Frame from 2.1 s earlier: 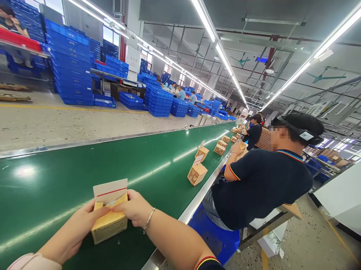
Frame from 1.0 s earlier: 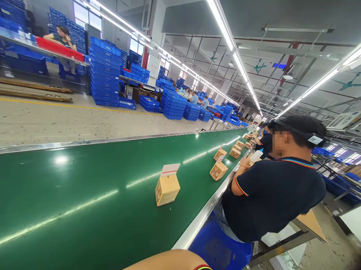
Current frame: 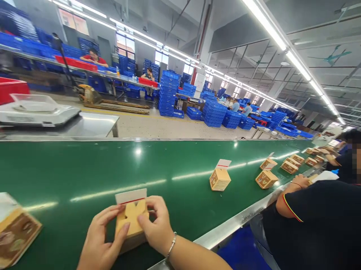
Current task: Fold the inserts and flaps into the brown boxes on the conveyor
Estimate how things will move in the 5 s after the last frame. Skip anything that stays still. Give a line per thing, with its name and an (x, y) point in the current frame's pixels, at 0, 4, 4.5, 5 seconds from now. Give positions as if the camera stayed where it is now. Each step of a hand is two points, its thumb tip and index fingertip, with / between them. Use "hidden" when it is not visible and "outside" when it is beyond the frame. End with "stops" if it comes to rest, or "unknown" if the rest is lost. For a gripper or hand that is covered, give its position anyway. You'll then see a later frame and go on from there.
brown printed carton: (131, 221) (228, 184) stops
brown printed carton: hidden (189, 221) (200, 209) (200, 209)
brown printed carton: hidden hidden (58, 225) (96, 227)
left hand: (126, 220)/(118, 212) (176, 220)/(176, 213) unknown
right hand: (136, 220)/(140, 207) (190, 213)/(192, 208) (213, 233)/(216, 221) (177, 250)/(181, 237)

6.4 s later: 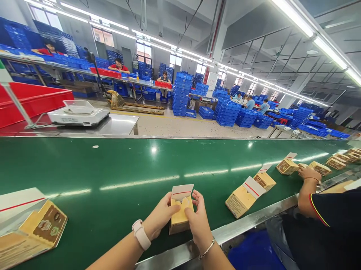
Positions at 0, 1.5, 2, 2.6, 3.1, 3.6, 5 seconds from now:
brown printed carton: (243, 199) (243, 199) (266, 188) (264, 180) stops
brown printed carton: (182, 212) (285, 179) stops
brown printed carton: (31, 229) (31, 229) (31, 229) (31, 229) (162, 215) (177, 206) (206, 199)
right hand: (186, 209)/(191, 192) (216, 210)/(225, 195) (257, 184)/(278, 185) (249, 209)/(267, 206) (161, 242)/(159, 215) (175, 227)/(167, 219) (215, 205)/(228, 197)

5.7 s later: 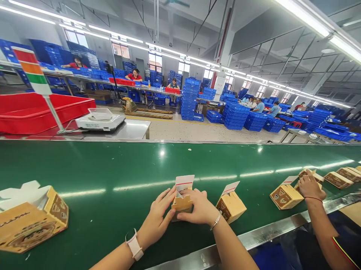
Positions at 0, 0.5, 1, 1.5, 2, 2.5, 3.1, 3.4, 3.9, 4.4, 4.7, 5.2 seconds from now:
brown printed carton: (183, 201) (196, 199) (207, 199) (215, 197) (221, 198) (284, 180) stops
brown printed carton: (34, 221) (34, 221) (34, 221) (34, 221) (34, 221) (34, 221) (151, 195) (166, 205) (190, 208) (198, 203) (204, 201) (236, 197)
left hand: (172, 207)/(178, 191) (185, 208)/(194, 197) (199, 190)/(194, 183) (205, 192)/(207, 198) (214, 184)/(212, 182) unknown
right hand: (175, 220)/(173, 200) (190, 213)/(188, 207) (208, 192)/(204, 186) (213, 191)/(212, 187) (223, 190)/(225, 188) (176, 228)/(180, 208) (145, 212)/(151, 191) (164, 216)/(176, 189) (198, 201)/(191, 197) (200, 198)/(203, 196) (205, 196)/(210, 190) (179, 230)/(187, 206)

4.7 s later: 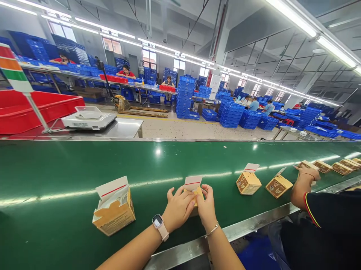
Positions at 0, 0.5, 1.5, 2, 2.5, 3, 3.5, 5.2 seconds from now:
brown printed carton: (193, 196) (268, 182) stops
brown printed carton: (115, 210) (115, 210) (159, 195) (172, 195) (256, 181) stops
brown printed carton: hidden (5, 199) (5, 199) (5, 199) (63, 192) (137, 216) (147, 212) (216, 202)
right hand: (197, 191)/(202, 186) (169, 224)/(177, 202) (164, 197)/(170, 191) (180, 194)/(187, 188) (160, 244)/(169, 223) (131, 245)/(136, 215) (152, 218)/(143, 224) (174, 233)/(183, 208)

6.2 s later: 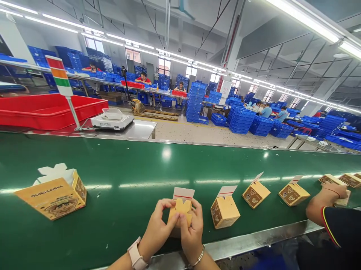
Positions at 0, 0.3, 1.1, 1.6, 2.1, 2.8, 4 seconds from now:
brown printed carton: (180, 214) (187, 215) (211, 217) stops
brown printed carton: (55, 195) (55, 195) (102, 190) (165, 208) (174, 209) (189, 214) (212, 208)
left hand: (176, 209)/(172, 204) (185, 211)/(186, 199) (113, 186)/(98, 179) (152, 213)/(144, 193) (164, 221)/(169, 202) (180, 218)/(188, 205) unknown
right hand: (183, 213)/(179, 208) (190, 211)/(194, 201) (193, 248)/(200, 232) (166, 225)/(186, 197) (176, 223)/(179, 199) (189, 220)/(185, 198) (216, 204)/(222, 194)

